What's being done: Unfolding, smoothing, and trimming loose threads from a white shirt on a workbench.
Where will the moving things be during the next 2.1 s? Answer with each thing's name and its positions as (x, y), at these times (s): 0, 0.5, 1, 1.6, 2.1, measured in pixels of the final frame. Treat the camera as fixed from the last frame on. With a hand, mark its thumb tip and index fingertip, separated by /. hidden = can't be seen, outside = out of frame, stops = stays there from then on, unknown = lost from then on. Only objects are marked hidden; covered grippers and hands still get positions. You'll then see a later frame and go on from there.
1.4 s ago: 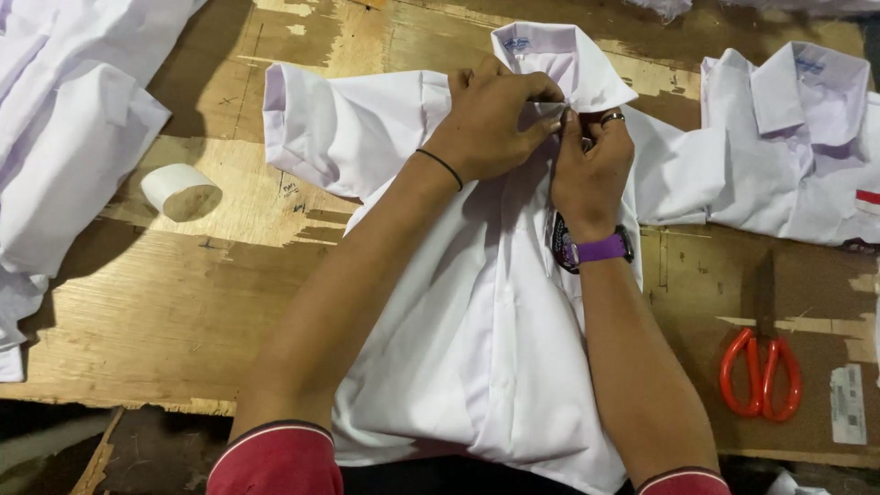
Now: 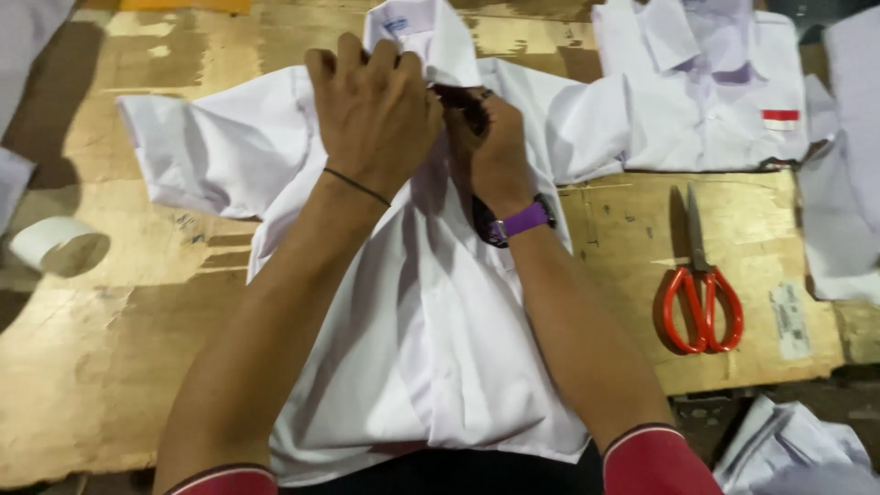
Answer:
left hand: (413, 91)/(403, 88) (404, 89)/(406, 83) (380, 96)/(403, 88) (445, 91)/(433, 81) (423, 85)/(428, 79)
right hand: (444, 108)/(439, 95) (450, 113)/(434, 105) (445, 83)/(454, 96) (457, 104)/(446, 70) (444, 97)/(445, 87)

